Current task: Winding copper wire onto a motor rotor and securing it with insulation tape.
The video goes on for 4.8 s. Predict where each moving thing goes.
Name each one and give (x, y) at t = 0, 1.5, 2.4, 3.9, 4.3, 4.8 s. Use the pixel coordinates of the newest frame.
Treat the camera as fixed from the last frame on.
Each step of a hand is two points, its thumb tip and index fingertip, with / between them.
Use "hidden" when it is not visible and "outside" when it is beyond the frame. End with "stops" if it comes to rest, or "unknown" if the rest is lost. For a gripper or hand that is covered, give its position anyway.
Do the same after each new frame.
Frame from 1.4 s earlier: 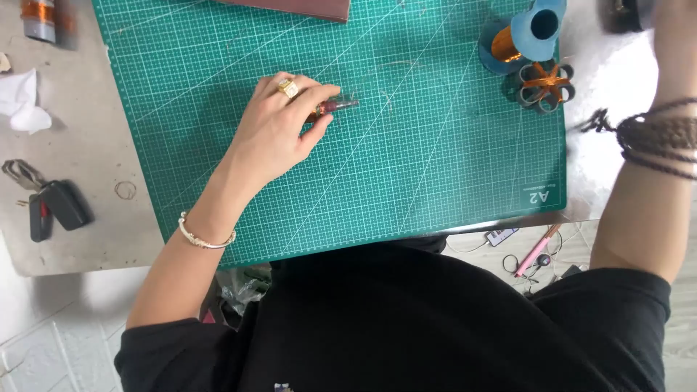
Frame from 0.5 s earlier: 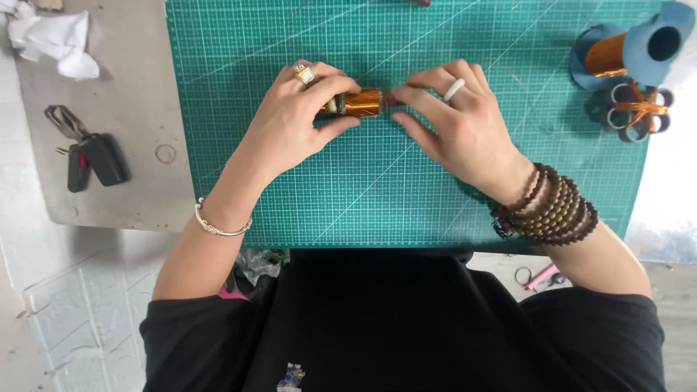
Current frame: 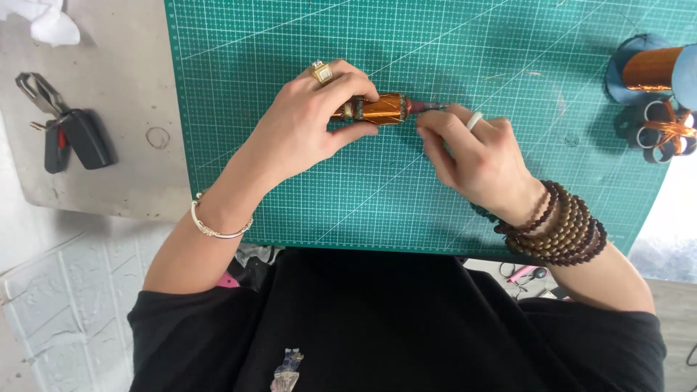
copper-wound motor rotor: (382, 109) (384, 115) (354, 81) (359, 97) (357, 86) (380, 107)
thin copper wire strand: (418, 124) (375, 181) (406, 151) (356, 191) (379, 161) (380, 151)
left hand: (374, 133)/(370, 102) (372, 138)/(389, 92) (366, 115)/(362, 33) (373, 107)/(378, 48) (352, 94)/(365, 28) (380, 115)/(393, 52)
right hand: (423, 128)/(425, 125) (385, 192)/(379, 185) (415, 157)/(412, 153) (371, 190)/(362, 188) (396, 171)/(381, 154) (386, 156)/(372, 166)

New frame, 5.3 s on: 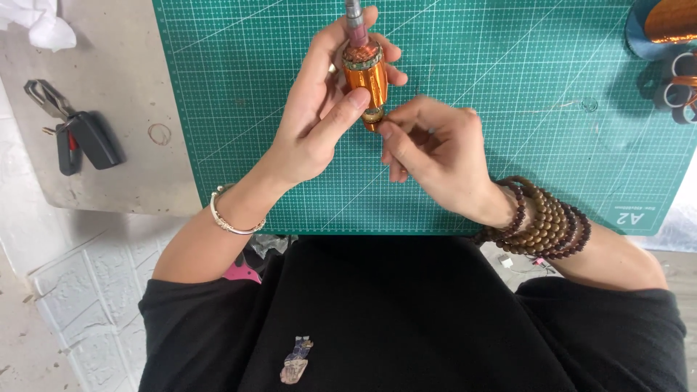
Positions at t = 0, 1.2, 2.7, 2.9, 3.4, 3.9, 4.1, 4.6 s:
right hand: (379, 129)/(383, 131) (393, 124)/(394, 138) (397, 125)/(396, 138) (400, 125)/(398, 137) (399, 123)/(398, 137) (400, 122)/(397, 135) (398, 124)/(401, 140) (387, 127)/(388, 137)

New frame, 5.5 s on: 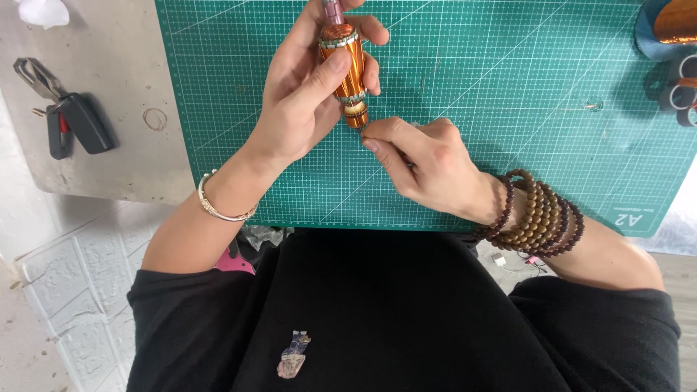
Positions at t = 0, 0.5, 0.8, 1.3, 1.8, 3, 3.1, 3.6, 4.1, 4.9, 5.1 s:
copper-wound motor rotor: (344, 65) (354, 81) (369, 92) (370, 99) (375, 108) (371, 105) (369, 102) (366, 103) (367, 105) (361, 74) (344, 54)
thin copper wire strand: (363, 137) (398, 103) (411, 85) (409, 85) (417, 71) (432, 64) (432, 63) (429, 66) (429, 67) (463, 38) (475, 37)
left hand: (345, 54)/(364, 8) (360, 62)/(387, 12) (376, 84)/(406, 24) (383, 95)/(414, 43) (384, 100)/(422, 62) (374, 98)/(418, 59) (371, 96)/(414, 54) (368, 99)/(418, 63) (368, 97)/(419, 71) (359, 68)/(388, 3) (347, 53)/outside
right hand: (370, 142)/(369, 142) (403, 108)/(406, 96) (415, 90)/(420, 77) (411, 89)/(425, 80) (423, 78)/(430, 61) (434, 70)/(447, 59) (435, 69)/(448, 60) (433, 72)/(447, 62) (434, 71)/(444, 63) (469, 28)/(486, 35) (478, 32)/(494, 36)

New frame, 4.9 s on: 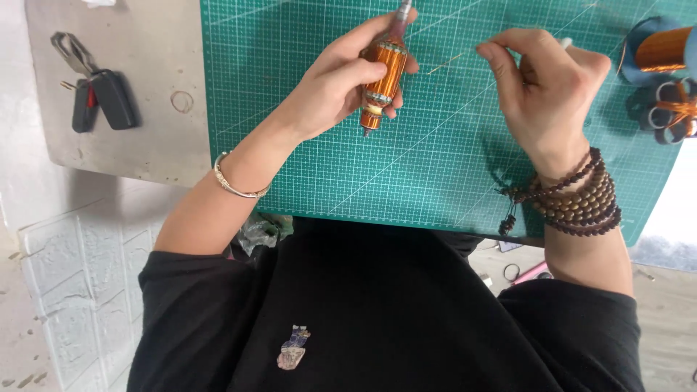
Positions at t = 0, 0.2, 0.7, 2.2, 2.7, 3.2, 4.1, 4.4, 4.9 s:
copper-wound motor rotor: (384, 72) (373, 53) (360, 46) (376, 68) (387, 75) (385, 76) (392, 71) (399, 80) (394, 57)
thin copper wire strand: (474, 50) (485, 50) (544, 24) hidden (397, 106) (395, 110) (418, 91) (424, 94) (414, 104)
left hand: (384, 66)/(414, 13) (377, 51)/outside (351, 30)/outside (374, 57)/(406, 3) (390, 66)/(412, 12) (387, 66)/(412, 10) (395, 67)/(401, 2) (402, 76)/(407, 8) (399, 63)/outside
right hand: (480, 41)/(494, 49) (488, 44)/(501, 50) (548, 14)/(557, 32) (410, 94)/(391, 75) (404, 103)/(408, 105) (402, 111)/(407, 111) (426, 87)/(430, 97) (425, 91)/(432, 99) (423, 103)/(417, 116)

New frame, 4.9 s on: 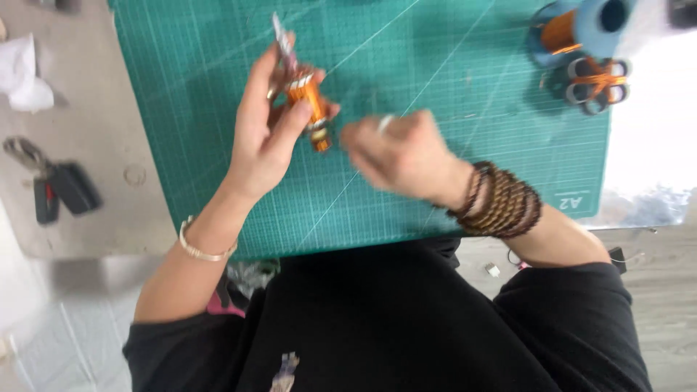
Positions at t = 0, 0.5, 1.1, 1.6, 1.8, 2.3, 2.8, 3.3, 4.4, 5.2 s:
copper-wound motor rotor: (307, 103) (325, 131) (303, 128) (287, 135) (273, 119) (303, 130) (290, 127) (298, 125) (299, 133) (308, 114)
thin copper wire strand: (343, 137) (349, 121) (338, 129) (340, 134) (351, 118) (360, 116) (369, 113) (363, 119) (354, 132) (358, 124)
left hand: (313, 108)/(303, 49) (329, 126)/(314, 62) (325, 128)/(302, 68) (323, 129)/(293, 79) (292, 112)/(283, 56) (335, 127)/(327, 84) (300, 103)/(313, 66) (316, 113)/(326, 74) (316, 118)/(335, 81) (328, 118)/(334, 83)
right hand: (351, 134)/(349, 146) (357, 126)/(348, 123) (347, 133)/(342, 134) (349, 137)/(338, 147) (354, 127)/(355, 129) (364, 116)/(367, 116) (372, 109)/(379, 112) (366, 117)/(372, 117) (355, 129)/(361, 132) (359, 120)/(369, 122)

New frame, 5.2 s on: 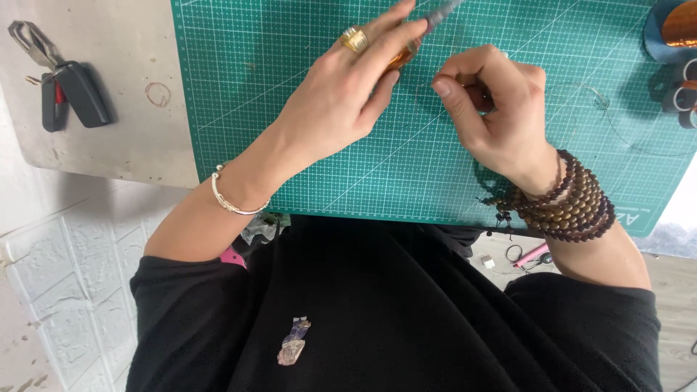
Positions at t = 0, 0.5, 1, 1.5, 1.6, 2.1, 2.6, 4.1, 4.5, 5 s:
copper-wound motor rotor: (399, 54) outside outside outside outside (385, 2) (408, 41) (400, 35) (396, 35) (396, 41)
thin copper wire strand: (433, 83) (421, 84) (413, 91) (436, 73) (439, 67) (447, 50) (457, 43) (449, 46) stops
left hand: (395, 69)/(420, 25) (420, 83)/(411, 79) (406, 86)/(401, 91) (325, 10)/(329, 27) (343, 5)/outside (363, 31)/outside (380, 65)/(382, 18) (375, 66)/(380, 9) (370, 64)/(379, 10) (368, 65)/(379, 14)
right hand: (436, 78)/(446, 83) (428, 86)/(434, 85) (420, 97)/(425, 96) (446, 75)/(447, 82) (445, 70)/(447, 73) (454, 53)/(456, 55) (463, 45)/(467, 48) (457, 47)/(458, 51) stops

